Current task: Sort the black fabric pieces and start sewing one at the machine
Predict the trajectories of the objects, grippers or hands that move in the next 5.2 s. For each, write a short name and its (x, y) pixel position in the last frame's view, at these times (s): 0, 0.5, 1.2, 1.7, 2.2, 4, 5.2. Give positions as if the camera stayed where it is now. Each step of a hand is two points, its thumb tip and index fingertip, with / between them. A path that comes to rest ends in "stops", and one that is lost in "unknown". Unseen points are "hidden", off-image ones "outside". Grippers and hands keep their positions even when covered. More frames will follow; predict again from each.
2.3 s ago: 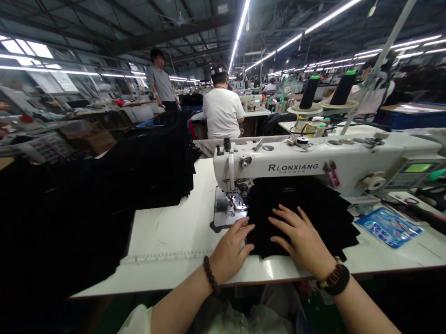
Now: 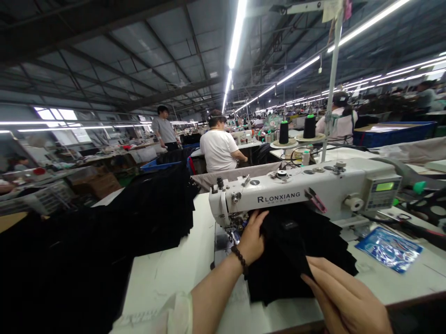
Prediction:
black fabric piece: (291, 243) (305, 323) outside (178, 299) (161, 315) outside (218, 324)
left hand: (264, 232)/(271, 212) (273, 320)/(316, 333) outside (120, 314)/(128, 294) (137, 307)/(143, 298) (33, 306)/(43, 302) (226, 243)/(232, 244)

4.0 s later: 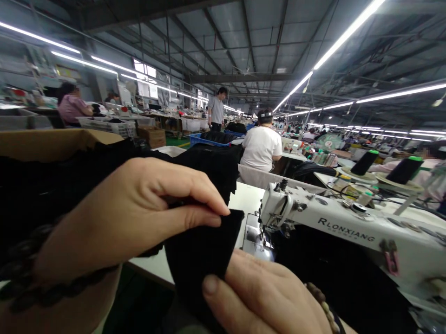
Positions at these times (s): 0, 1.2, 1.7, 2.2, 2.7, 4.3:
black fabric piece: (201, 260) (236, 284) (236, 285) (237, 286) (238, 285) (241, 274)
left hand: (222, 215)/(222, 216) (259, 236)/(263, 240) (259, 236)/(262, 238) (259, 235)/(262, 239) (259, 235)/(261, 238) outside/(255, 299)

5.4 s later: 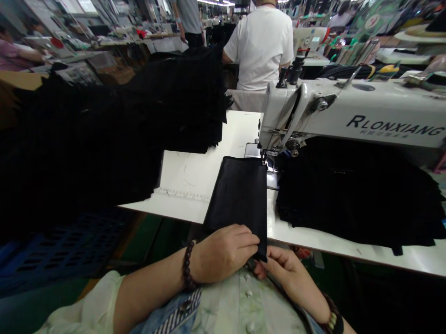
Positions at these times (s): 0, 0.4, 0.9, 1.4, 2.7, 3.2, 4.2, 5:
black fabric piece: (239, 202) (239, 201) (238, 200) (239, 199) (239, 188) (239, 175) (241, 158) (241, 155)
left hand: (254, 253)/(258, 253) (256, 255)/(259, 256) (255, 257)/(256, 257) (256, 257)/(257, 256) (256, 239)/(252, 242) (253, 219)/(257, 217) (256, 188)/(257, 189) (259, 184)/(259, 186)
right hand: (259, 256)/(258, 270) (257, 257)/(256, 270) (258, 258)/(258, 271) (273, 270)/(276, 267) (268, 238)/(261, 245) (264, 220)/(257, 221) (270, 182)/(265, 187) (265, 184)/(265, 190)

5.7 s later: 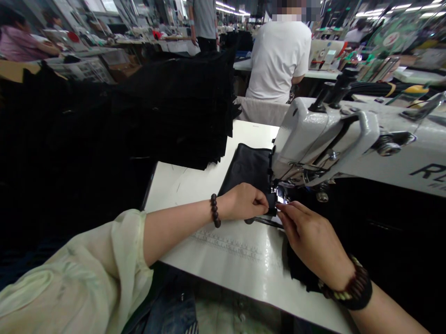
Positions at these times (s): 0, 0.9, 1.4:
left hand: (264, 210)/(267, 213) (272, 223)/(262, 224) (266, 212)/(263, 212)
right hand: (281, 214)/(275, 210) (281, 229)/(272, 233) (285, 229)/(272, 217)

